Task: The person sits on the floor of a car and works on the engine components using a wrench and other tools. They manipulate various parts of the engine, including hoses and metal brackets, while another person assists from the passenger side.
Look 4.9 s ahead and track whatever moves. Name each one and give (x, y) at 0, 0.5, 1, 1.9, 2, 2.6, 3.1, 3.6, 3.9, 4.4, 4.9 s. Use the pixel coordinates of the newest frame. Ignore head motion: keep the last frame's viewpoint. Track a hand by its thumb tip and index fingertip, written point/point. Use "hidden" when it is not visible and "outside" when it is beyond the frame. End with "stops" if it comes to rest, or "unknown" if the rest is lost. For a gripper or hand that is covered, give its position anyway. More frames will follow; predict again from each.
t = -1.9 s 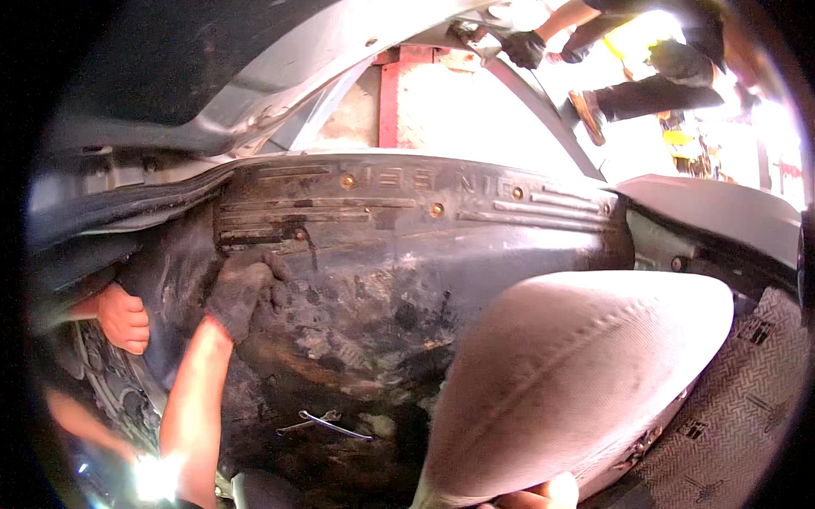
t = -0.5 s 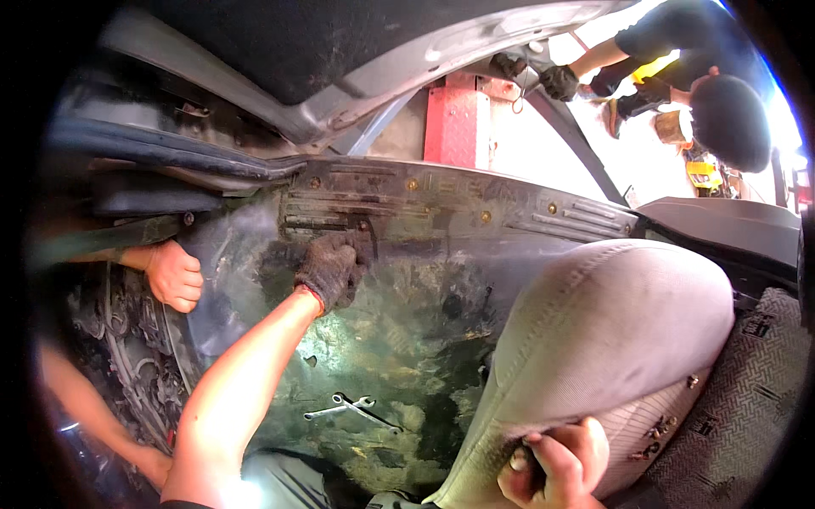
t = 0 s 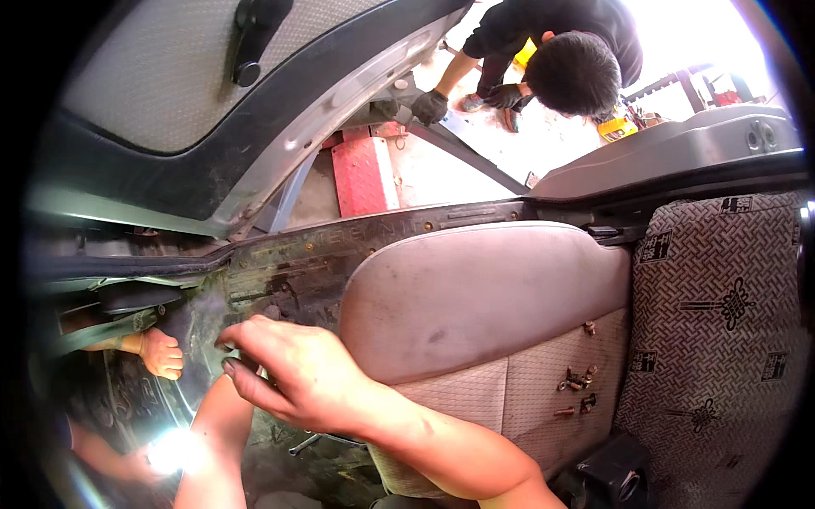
left hand: (272, 307)/(280, 306) (263, 316)/(268, 317) (286, 309)/(287, 310) (264, 497)/(264, 488) outside/(250, 507) outside outside outside outside outside outside
right hand: (238, 370)/(232, 337) (245, 351)/(240, 323) (279, 360)/(264, 320) (488, 153)/(495, 140) (488, 142)/(499, 130) outside outside (249, 479)/(250, 466) (248, 489)/(252, 480) stops

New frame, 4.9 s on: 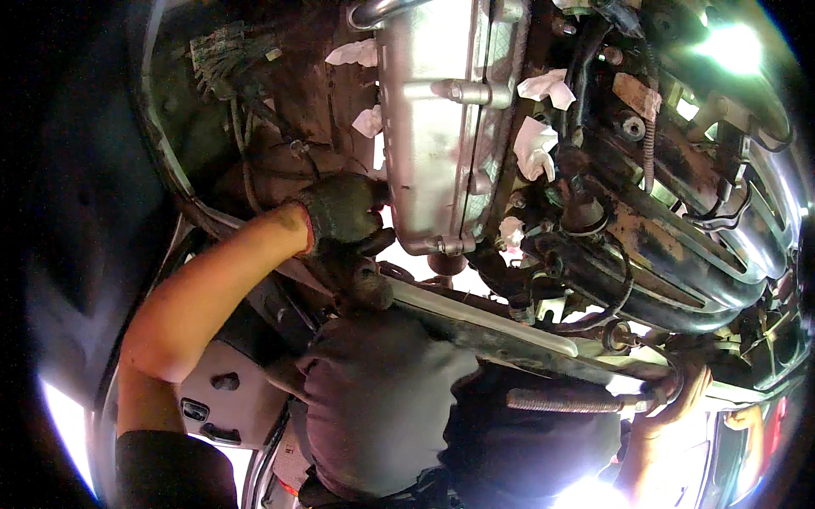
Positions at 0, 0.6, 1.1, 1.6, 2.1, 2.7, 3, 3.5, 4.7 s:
dark work glove with orange cuff: (357, 280) hidden hidden hidden hidden (313, 255) (316, 302) stops
right hand: (676, 371)/(683, 355) (675, 376)/(679, 357) (674, 372)/(681, 359) (668, 363)/(682, 361) (667, 361)/(680, 356) (678, 349)/(681, 342) (674, 350)/(679, 344) (678, 333)/(683, 329) (684, 295)/(693, 290)

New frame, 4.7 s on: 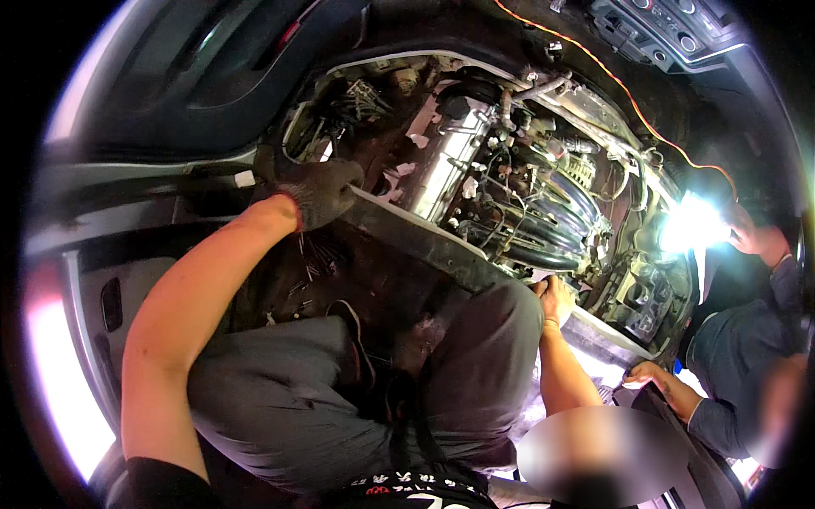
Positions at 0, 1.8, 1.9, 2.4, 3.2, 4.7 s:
black wiring harness with connectors: (497, 159) (497, 159) (497, 159) (450, 223) (560, 294) hidden
left hand: (352, 194)/(354, 181) (354, 259)/(361, 255) (400, 292)/(413, 283) (401, 319)/(420, 306) (421, 222)/(424, 214) (454, 154)/(457, 151)
right hand: (541, 283)/(547, 282) (484, 274)/(485, 264) (450, 238)/(469, 219) (445, 254)/(455, 243) (548, 312)/(568, 298) (535, 303)/(539, 300)

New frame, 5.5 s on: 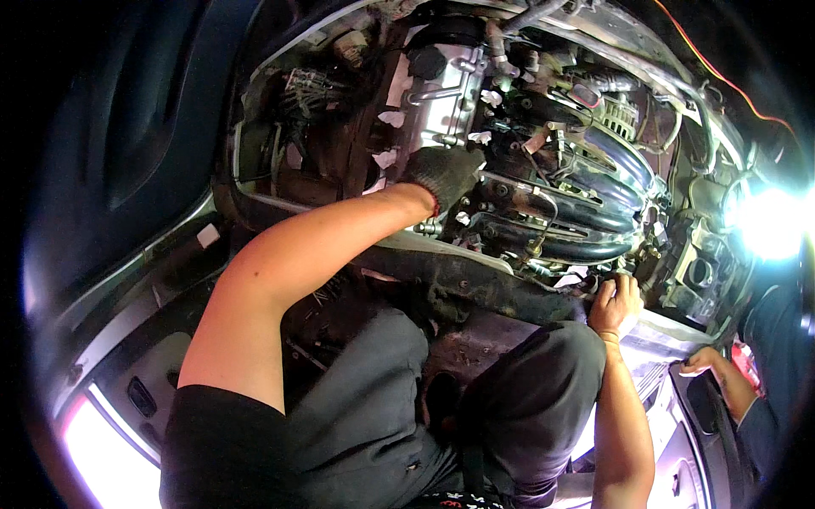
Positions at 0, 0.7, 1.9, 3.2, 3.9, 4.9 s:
crumpled white paper plug: (479, 172) (457, 152) hidden hidden hidden hidden
left hand: (472, 178)/(471, 163) (462, 158)/(465, 145) (511, 102)/(499, 89) (516, 96)/(508, 87) (507, 91)/(496, 87) (515, 94)/(512, 91)

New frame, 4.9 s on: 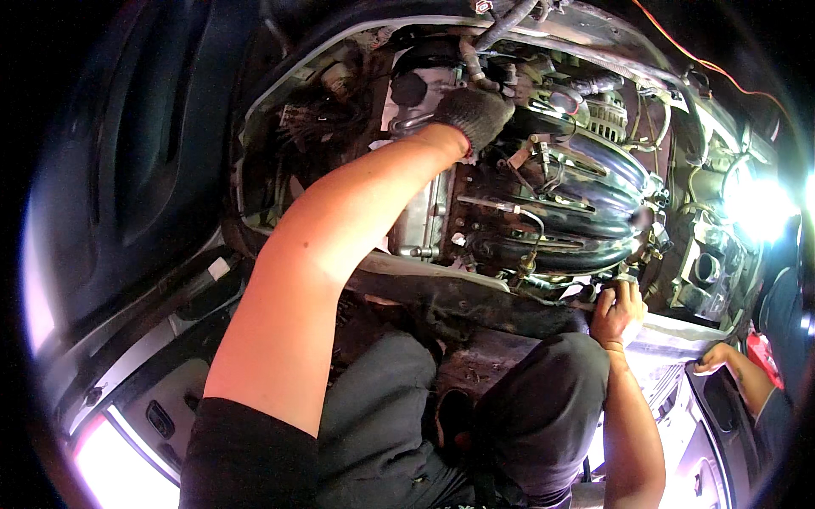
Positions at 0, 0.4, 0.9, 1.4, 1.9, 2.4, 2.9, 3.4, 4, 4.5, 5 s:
metal fuel rail with injectors: hidden hidden hidden hidden hidden hidden (332, 391) (343, 380) (327, 381) (152, 502) hidden
left hand: (498, 111)/(496, 108) (489, 131)/(488, 127) (490, 129)/(484, 123) (498, 133)/(495, 121) (457, 230)/(457, 212) (458, 387)/(469, 367) (306, 364)/(296, 359) (352, 369)/(349, 369) (333, 375)/(330, 374) (140, 453)/(137, 443) unknown
right hand: (612, 290)/(613, 286) (609, 291)/(614, 286) (610, 291)/(614, 287) (610, 289)/(612, 285) (611, 288)/(612, 289) (626, 282)/(626, 275) (644, 273)/(655, 259) (686, 456)/(691, 442) (649, 445)/(648, 443) (637, 430)/(636, 424) (614, 508)/(616, 498)

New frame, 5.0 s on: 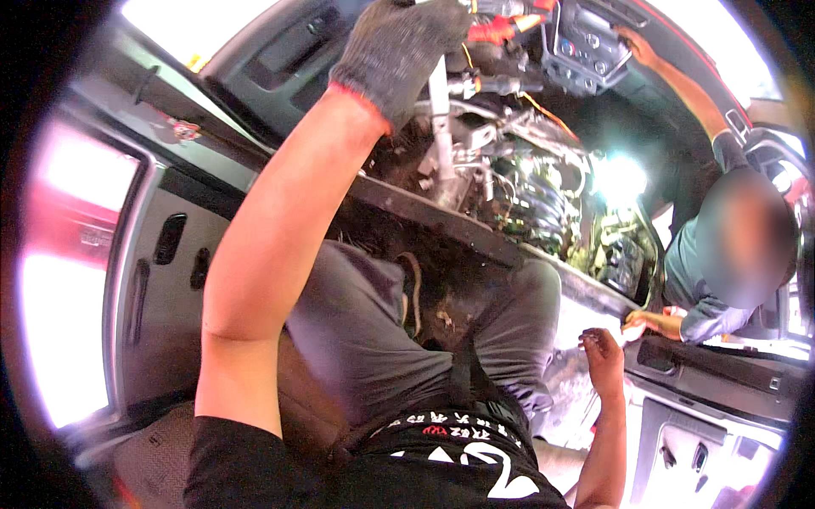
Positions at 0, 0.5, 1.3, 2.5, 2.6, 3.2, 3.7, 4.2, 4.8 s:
metal fuel rail with injectors: (441, 83) (358, 145) (337, 180) (403, 123) (405, 118) (408, 135) (422, 142) (415, 134) (438, 145)
dark work glove with orange cuff: hidden hidden (423, 273) (516, 210) (556, 248) (505, 236) (498, 250) (538, 224) (503, 248)
left hand: outside/(462, 17) (355, 87)/(365, 94) (342, 154)/(347, 156) (394, 92)/(403, 102) (401, 85)/(404, 94) (419, 86)/(431, 114) (443, 93)/(449, 107) (435, 95)/(436, 90) (450, 104)/(457, 113)
right hand: (588, 339)/(586, 336) (471, 313)/(465, 306) (427, 275)/(431, 259) (543, 217)/(547, 188) (574, 243)/(569, 223) (490, 244)/(496, 204) (487, 218)/(484, 229) (522, 234)/(530, 205) (494, 209)/(490, 215)

